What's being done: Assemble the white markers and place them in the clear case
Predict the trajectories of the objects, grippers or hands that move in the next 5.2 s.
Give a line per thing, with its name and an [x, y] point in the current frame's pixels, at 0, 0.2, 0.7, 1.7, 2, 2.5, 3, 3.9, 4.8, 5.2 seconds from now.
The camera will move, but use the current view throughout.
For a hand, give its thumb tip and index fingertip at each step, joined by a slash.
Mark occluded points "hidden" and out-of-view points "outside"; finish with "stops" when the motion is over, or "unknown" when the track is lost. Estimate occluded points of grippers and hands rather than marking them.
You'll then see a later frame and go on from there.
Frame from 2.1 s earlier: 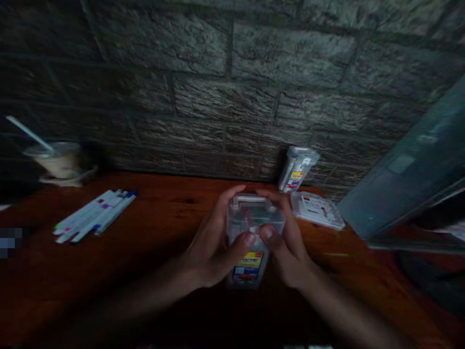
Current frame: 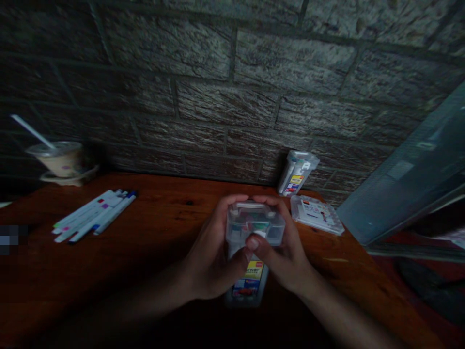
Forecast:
tall clear marker box with yellow label: [250, 254] [250, 254] [247, 254] [248, 258] [249, 259] [248, 247] [244, 231] [236, 218] [242, 211] [237, 200]
left hand: [262, 249]/[250, 201] [256, 247]/[249, 198] [254, 241]/[246, 196] [258, 242]/[250, 208] [256, 242]/[248, 203] [254, 246]/[241, 191] [246, 243]/[232, 182] [234, 220]/[235, 195] [228, 206]/[246, 212] [228, 206]/[242, 204]
right hand: [245, 243]/[258, 203] [243, 245]/[256, 203] [248, 245]/[256, 199] [251, 245]/[255, 210] [252, 246]/[256, 212] [255, 253]/[261, 197] [251, 241]/[260, 191] [246, 225]/[242, 196] [256, 213]/[251, 192] [251, 209]/[245, 199]

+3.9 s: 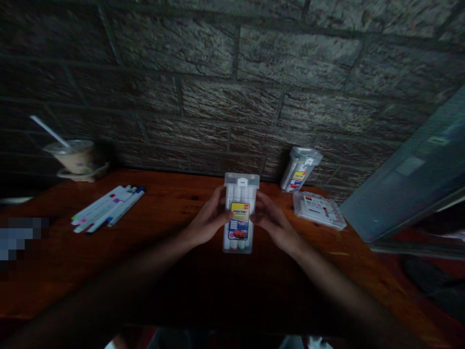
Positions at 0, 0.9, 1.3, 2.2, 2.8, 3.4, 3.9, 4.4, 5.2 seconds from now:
tall clear marker box with yellow label: [240, 212] [245, 206] [241, 195] [243, 196] [248, 198] [250, 195] [247, 196] [241, 195] [246, 193]
left hand: [237, 213]/[238, 190] [232, 201]/[249, 206] [232, 200]/[245, 199] [243, 208]/[248, 198] [246, 217]/[245, 194] [242, 212]/[244, 193] [240, 206]/[244, 191] [241, 213]/[242, 195] [244, 214]/[244, 192]
right hand: [249, 218]/[246, 191] [258, 207]/[254, 187] [253, 203]/[248, 194] [247, 216]/[244, 200] [249, 222]/[247, 192] [251, 215]/[247, 192] [254, 210]/[246, 194] [254, 210]/[247, 195] [250, 216]/[248, 188]

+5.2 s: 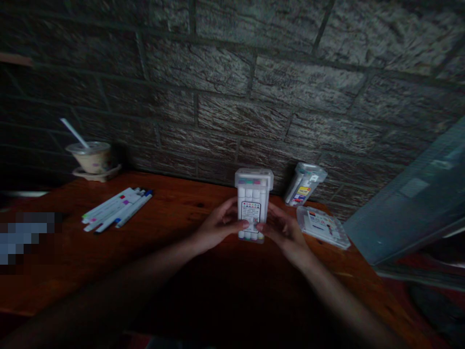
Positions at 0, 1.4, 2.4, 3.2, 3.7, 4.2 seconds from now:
tall clear marker box with yellow label: [253, 205] [255, 205] [252, 211] [248, 217] [249, 211] [252, 205]
left hand: [250, 226]/[251, 203] [245, 213]/[247, 200] [247, 218]/[254, 206] [254, 233]/[254, 212] [251, 232]/[252, 208] [245, 215]/[250, 204]
right hand: [256, 228]/[255, 199] [261, 220]/[258, 202] [261, 220]/[255, 207] [249, 246]/[247, 209] [252, 238]/[252, 207] [256, 230]/[252, 209]

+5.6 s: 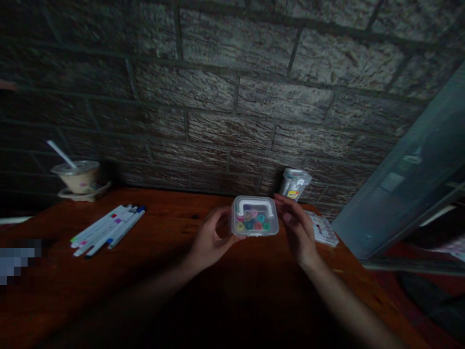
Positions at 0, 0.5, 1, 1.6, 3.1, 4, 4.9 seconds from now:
tall clear marker box with yellow label: [254, 218] [253, 216] [251, 212] [250, 223] [257, 229] [236, 202] [258, 191]
left hand: [245, 235]/[236, 213] [244, 234]/[235, 211] [244, 231]/[235, 210] [235, 231]/[231, 210] [240, 236]/[237, 213] [233, 191]/[239, 199] [259, 174]/[257, 189]
right hand: [284, 212]/[277, 196] [255, 203]/[249, 194] [254, 203]/[251, 201] [273, 240]/[247, 231] [270, 206]/[259, 209] [244, 184]/[241, 181] [263, 168]/[260, 173]

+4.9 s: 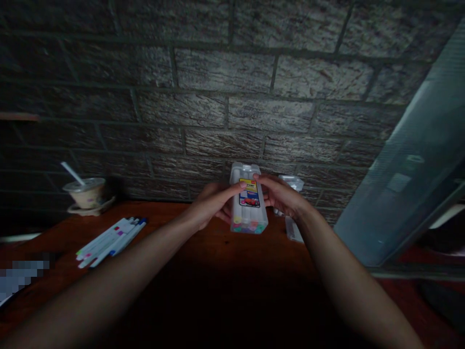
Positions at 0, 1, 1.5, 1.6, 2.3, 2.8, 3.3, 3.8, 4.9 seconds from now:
tall clear marker box with yellow label: [248, 199] [336, 185] [322, 194] [321, 194] [316, 199] stops
flat clear hinged case: [294, 230] [294, 230] [294, 230] [294, 230] [294, 230] [294, 230] [290, 234] [236, 224] [236, 239]
left hand: [246, 183]/[247, 197] [331, 185]/[327, 160] [320, 193]/[319, 176] [318, 194]/[317, 178] [314, 199]/[310, 183] [325, 197]/[328, 193] [298, 241]/[294, 224] [230, 219]/[226, 209] [219, 227]/[219, 224]
right hand: [251, 176]/[250, 182] [347, 186]/[342, 158] [331, 195]/[331, 173] [329, 196]/[330, 174] [322, 199]/[322, 180] [328, 209]/[326, 199] [309, 250]/[307, 224] [241, 218]/[246, 204] [250, 228]/[248, 228]

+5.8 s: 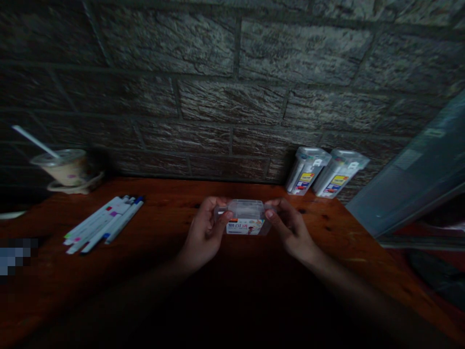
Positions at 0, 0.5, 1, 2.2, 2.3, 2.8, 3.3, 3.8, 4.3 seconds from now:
flat clear hinged case: [244, 218] [244, 219] [241, 223] [256, 274] [261, 282] [241, 246] [261, 242] [253, 215] [250, 210]
left hand: [231, 212]/[227, 209] [230, 210]/[226, 207] [228, 206]/[224, 203] [242, 237]/[243, 239] [240, 247]/[240, 253] [235, 213]/[237, 208] [252, 230]/[243, 215] [255, 239]/[245, 227] [212, 194]/[211, 194]
right hand: [267, 210]/[264, 209] [266, 211]/[264, 208] [261, 221]/[262, 214] [255, 223]/[251, 218] [256, 222]/[252, 218] [272, 206]/[267, 203] [253, 243]/[257, 233] [255, 252]/[261, 255] [289, 209]/[292, 218]

